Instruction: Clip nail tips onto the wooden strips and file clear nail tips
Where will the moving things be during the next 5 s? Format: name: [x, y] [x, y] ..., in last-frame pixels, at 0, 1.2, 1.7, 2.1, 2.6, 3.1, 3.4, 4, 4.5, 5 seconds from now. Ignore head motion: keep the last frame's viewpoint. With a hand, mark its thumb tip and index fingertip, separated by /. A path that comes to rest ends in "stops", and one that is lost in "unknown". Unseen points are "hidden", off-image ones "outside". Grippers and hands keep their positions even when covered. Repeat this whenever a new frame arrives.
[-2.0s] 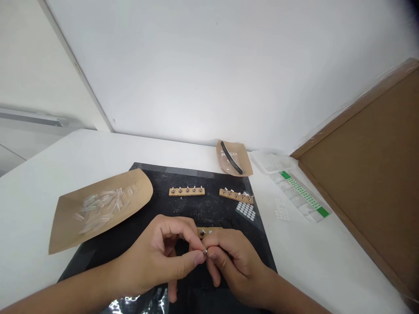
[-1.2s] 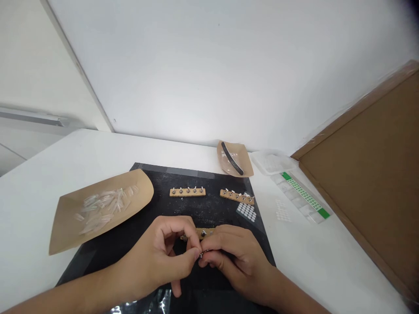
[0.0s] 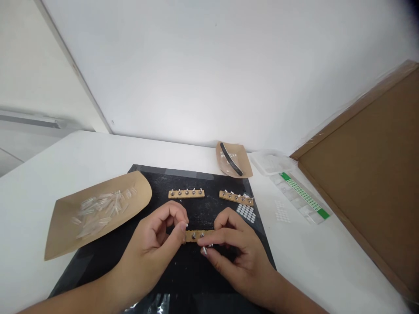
small metal nail stand: [206, 249] [211, 234] stops
small metal nail stand: hidden [222, 236] [222, 236] [222, 236] [222, 236] [222, 236] [222, 236] [223, 234] [229, 223] [209, 262]
left hand: [190, 218]/[184, 230] [186, 223]/[186, 227] [198, 246]/[206, 253] [202, 248]/[211, 253] [193, 242]/[207, 236] [180, 241]/[202, 226] [186, 237]/[204, 218] [193, 240]/[208, 231] [195, 240]/[207, 235] [199, 252]/[220, 253]
right hand: [209, 246]/[200, 244] [212, 247]/[214, 229] [208, 250]/[204, 237] [212, 244]/[209, 246] [243, 161]/[242, 162] [240, 166]/[235, 171] [227, 253]/[227, 228] [221, 238]/[224, 237] [225, 224]/[227, 228] [204, 271]/[204, 276]

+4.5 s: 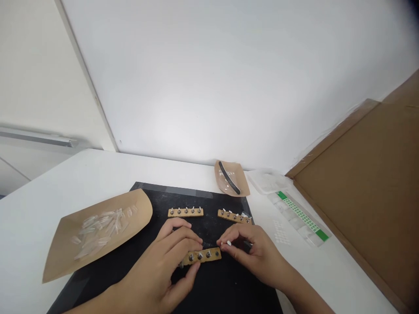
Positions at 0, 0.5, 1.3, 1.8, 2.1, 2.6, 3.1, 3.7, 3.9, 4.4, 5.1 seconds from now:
small metal nail stand: [226, 243] [206, 284] [204, 285] [204, 278] [202, 275] [207, 274] [205, 280] [205, 282] [205, 281] [203, 280] [201, 276]
left hand: [192, 261]/[205, 255] [196, 274]/[217, 274] [193, 279]/[204, 286] [195, 276]/[202, 284] [194, 269]/[198, 281] [191, 272]/[210, 273] [194, 272]/[211, 280] [194, 272]/[203, 284] [193, 272]/[200, 284] [192, 273]/[196, 284] [197, 272]/[197, 284]
right hand: [222, 245]/[224, 248] [201, 294]/[201, 300] [200, 299]/[209, 298] [204, 287]/[208, 305] [201, 285]/[196, 294] [210, 279]/[217, 299] [208, 283]/[217, 301] [205, 289]/[220, 302] [204, 288]/[218, 300] [198, 289]/[214, 301] [203, 283]/[206, 310]

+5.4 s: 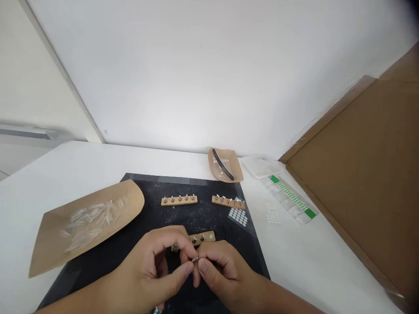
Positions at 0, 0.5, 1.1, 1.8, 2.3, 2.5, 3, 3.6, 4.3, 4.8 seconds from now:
small metal nail stand: [195, 260] [194, 266] [193, 272] [191, 273] [217, 230] [216, 231] [215, 235] stops
left hand: [195, 263]/[194, 263] [194, 265]/[195, 268] [194, 275]/[185, 280] [194, 248]/[184, 264] [181, 222]/[176, 228] [180, 229]/[176, 232] [184, 234]/[180, 236] [182, 231]/[179, 237] [180, 234]/[182, 236] [189, 243]/[193, 249]
right hand: [198, 262]/[202, 289] [194, 269]/[189, 291] [191, 282]/[192, 282] [188, 282]/[184, 280] [219, 230]/[216, 228] [219, 230]/[217, 230] [213, 237]/[211, 236] [213, 239]/[208, 233] [216, 244]/[210, 231] [203, 255]/[198, 244]

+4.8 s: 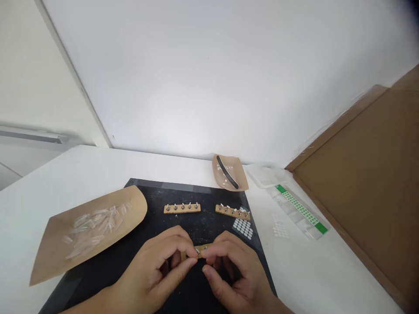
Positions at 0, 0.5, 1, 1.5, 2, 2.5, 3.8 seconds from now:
left hand: [192, 257]/[196, 264] [193, 263]/[203, 268] [177, 267]/[199, 253] [160, 245]/[162, 235] [165, 253]/[172, 239] [194, 311]/[198, 312] [173, 282]/[181, 265]
right hand: [206, 272]/[201, 259] [201, 267]/[200, 267] [222, 238]/[222, 246] [232, 175]/[230, 174] [239, 165]/[239, 169] [263, 195]/[238, 184] [123, 206]/[112, 207]

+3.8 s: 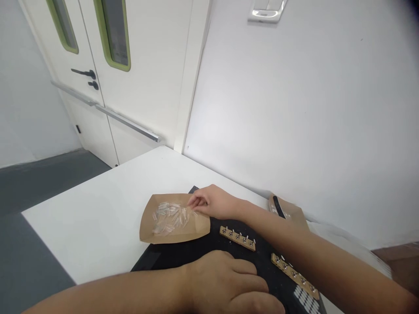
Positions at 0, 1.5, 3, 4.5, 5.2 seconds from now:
clear nail tip: hidden hidden [204, 188] [190, 203] [188, 208]
left hand: outside/[280, 309] [224, 203]/[222, 199] [205, 191]/[204, 193] [191, 204]/[191, 205] [192, 196]/[188, 197]
right hand: [196, 211]/[188, 208] [200, 200]/[197, 199] [204, 186]/[197, 181] [190, 207]/[190, 205] [195, 215]/[189, 211]

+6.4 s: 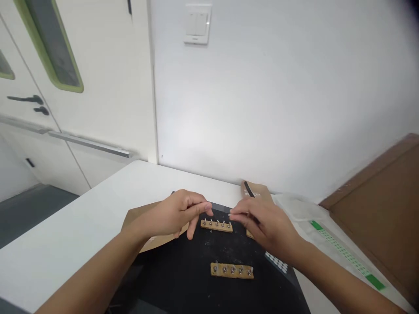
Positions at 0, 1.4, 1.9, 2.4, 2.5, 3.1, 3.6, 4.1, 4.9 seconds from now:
wooden strip with nail stands: [232, 271] [227, 282] [195, 277] [194, 266] [195, 265] hidden hidden hidden [204, 259]
brown paper tray with white scraps: [257, 195] [266, 211] [266, 252] [266, 307] [264, 299] [262, 293] stops
curved black nail file: [250, 191] [250, 191] [250, 191] [250, 191] [250, 191] [247, 270] [245, 272] [253, 258] [253, 258]
clear nail tip: [229, 215] hidden hidden hidden hidden hidden [276, 262] [302, 264] [271, 256]
left hand: [213, 204]/[212, 220] [209, 285]/[214, 264] [181, 275]/[179, 255] [182, 270]/[171, 250] [183, 269]/[174, 251] [239, 262]/[239, 258] [236, 263]/[231, 260] [251, 258]/[249, 268] [265, 268]/[254, 287]
right hand: [234, 215]/[232, 216] [288, 242]/[280, 246] unknown

